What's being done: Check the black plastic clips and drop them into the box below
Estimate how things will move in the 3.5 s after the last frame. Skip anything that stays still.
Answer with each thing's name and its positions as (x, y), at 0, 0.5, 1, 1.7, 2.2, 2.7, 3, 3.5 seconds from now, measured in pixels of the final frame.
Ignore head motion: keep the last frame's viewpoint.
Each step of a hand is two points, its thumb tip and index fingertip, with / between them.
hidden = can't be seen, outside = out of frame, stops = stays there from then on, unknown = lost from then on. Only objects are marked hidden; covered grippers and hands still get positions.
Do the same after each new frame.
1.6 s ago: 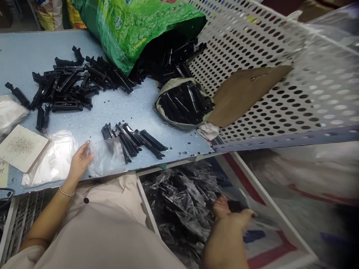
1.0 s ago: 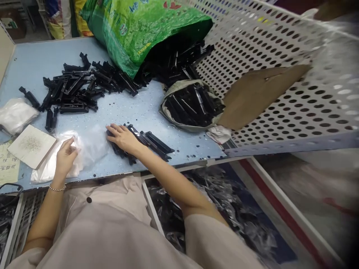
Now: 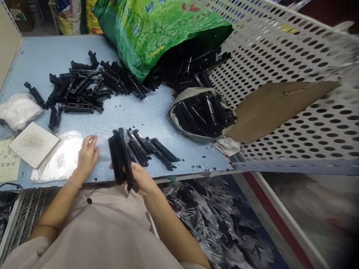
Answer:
black plastic clip pair: (121, 158) (112, 170) (114, 158) (113, 153) (131, 145) hidden hidden hidden
black plastic clip pair: (137, 152) (137, 152) (137, 152) (137, 152) (137, 152) (137, 152) (137, 152) (119, 154)
clear plastic bag: (103, 153) (114, 150) (103, 154) (107, 147) (129, 141) hidden hidden hidden
left hand: (96, 147)/(98, 137) (102, 151)/(103, 138) (100, 155)/(102, 144) (97, 152)/(99, 139) (115, 177)/(120, 164) (83, 160)/(76, 157) (71, 160)/(71, 160) (69, 161)/(66, 161)
right hand: (118, 165)/(112, 164) (118, 175)/(114, 177) (115, 163)/(115, 153) (113, 158)/(111, 160) (129, 152)/(130, 149) unknown

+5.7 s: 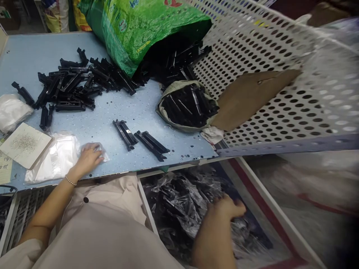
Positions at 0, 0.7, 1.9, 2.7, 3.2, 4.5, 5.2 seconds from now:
black plastic clip pair: (125, 134) (111, 137) (125, 142) (133, 143) hidden hidden hidden
black plastic clip pair: (153, 145) (153, 145) (153, 145) (153, 145) (153, 145) (79, 140) (87, 151)
clear plastic bag: (98, 153) (98, 150) (104, 149) (131, 140) hidden hidden hidden
clear plastic bag: hidden hidden hidden hidden hidden (68, 154) (74, 144)
left hand: (103, 157)/(104, 154) (91, 146)/(94, 147) (87, 149)/(95, 139) (116, 173)/(122, 161) (75, 157)/(69, 154) (65, 158)/(66, 156) (77, 162)/(78, 143)
right hand: (225, 178)/(227, 177) (115, 145)/(111, 144) (124, 151)/(122, 150) (135, 153)/(140, 149) (234, 173)/(232, 176) (83, 148)/(83, 150) (91, 160)/(92, 160)

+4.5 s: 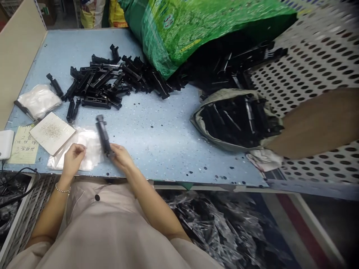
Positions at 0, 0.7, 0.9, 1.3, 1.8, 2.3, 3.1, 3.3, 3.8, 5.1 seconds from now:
black plastic clip pair: (104, 136) (111, 149) (105, 157) (110, 150) (119, 143) (215, 164) hidden hidden hidden hidden
clear plastic bag: (89, 148) (96, 139) (96, 140) (101, 139) (112, 138) (217, 157) hidden hidden hidden hidden
black plastic clip pair: (73, 111) (73, 111) (73, 111) (73, 111) (73, 111) (73, 111) (73, 111) (73, 111) (73, 107) (129, 146)
left hand: (85, 151)/(86, 150) (96, 158)/(101, 139) (84, 150)/(83, 131) (94, 154)/(94, 138) (107, 163)/(112, 151) (124, 171)/(140, 165) (94, 156)/(97, 146) (85, 155)/(88, 145) (77, 116)/(69, 109) (132, 137)/(134, 143)
right hand: (105, 144)/(103, 146) (111, 158)/(111, 159) (108, 164)/(107, 165) (111, 158)/(112, 153) (117, 154)/(121, 143) (201, 176)/(206, 182) (191, 165)/(187, 160) (108, 154)/(100, 150) (108, 100)/(109, 91) (143, 131)/(137, 138)

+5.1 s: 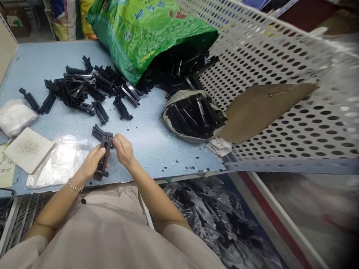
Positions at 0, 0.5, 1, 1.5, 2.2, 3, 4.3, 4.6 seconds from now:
black plastic clip pair: (103, 156) (99, 148) (87, 150) (89, 152) (98, 157) (91, 161) (86, 156) (93, 163)
black plastic clip pair: (100, 134) (100, 134) (100, 134) (100, 134) (104, 154) (94, 164) stops
black plastic clip pair: (122, 108) (122, 108) (122, 108) (122, 108) (122, 108) (122, 108) (122, 108) (114, 113)
black plastic clip pair: (100, 112) (100, 112) (100, 112) (100, 112) (100, 112) (102, 113) (110, 167) (110, 167)
left hand: (104, 147)/(109, 151) (99, 150)/(95, 140) (85, 143)/(92, 145) (89, 146)/(88, 142) (103, 149)/(105, 150) (91, 151)/(90, 145) (86, 151)/(84, 150) (94, 147)/(94, 140)
right hand: (114, 140)/(112, 146) (103, 161)/(101, 171) (98, 160)/(99, 169) (98, 158)/(101, 167) (108, 147)/(107, 141) (106, 123)/(105, 120) (108, 127)/(110, 128) (119, 116)/(115, 120)

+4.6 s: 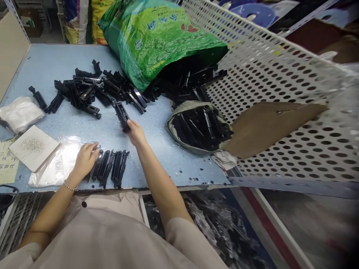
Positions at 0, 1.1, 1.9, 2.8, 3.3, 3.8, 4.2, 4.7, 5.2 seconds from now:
black plastic clip pair: (98, 164) (87, 154) (105, 148) (88, 147) (88, 158) (98, 152) (89, 151) (85, 166) (85, 170)
black plastic clip pair: hidden (106, 170) hidden (106, 169) (129, 161) stops
black plastic clip pair: (122, 117) hidden hidden (141, 153) stops
left hand: (100, 148)/(99, 141) (92, 147)/(88, 146) (99, 131)/(113, 135) (94, 151)/(85, 139) (81, 145)/(92, 150) (80, 153)/(80, 156) (64, 153)/(62, 147) (89, 172)/(90, 163) (89, 175)/(93, 165)
right hand: (126, 119)/(122, 123) (104, 145)/(108, 148) (115, 156)/(107, 164) (101, 170)/(101, 165) (113, 165)/(111, 152) (98, 159)/(96, 157) (85, 162)/(86, 157) (88, 166)/(88, 159) (91, 161)/(81, 161)

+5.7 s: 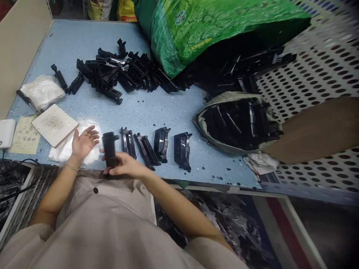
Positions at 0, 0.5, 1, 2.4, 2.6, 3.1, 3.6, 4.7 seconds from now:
black plastic clip pair: (110, 150) (105, 134) (135, 130) (138, 158) (139, 155) (217, 155) hidden hidden
black plastic clip pair: (128, 143) (128, 143) (128, 143) (128, 143) (128, 143) (128, 143) (128, 143) (108, 153)
clear plastic bag: hidden (86, 140) (106, 144) (131, 136) (135, 139) (225, 149) hidden hidden
left hand: (76, 128)/(94, 127) (82, 142)/(79, 136) (103, 142)/(105, 144) (116, 136)/(122, 124) (120, 144)/(130, 133) (130, 165)/(143, 154) (96, 143)/(91, 139) (86, 145)/(91, 133)
right hand: (108, 171)/(103, 159) (100, 147)/(100, 144) (127, 140)/(124, 133) (152, 165)/(134, 165) (143, 158)/(133, 160) (208, 167)/(206, 166) (241, 196)/(244, 196) (114, 156)/(111, 156)

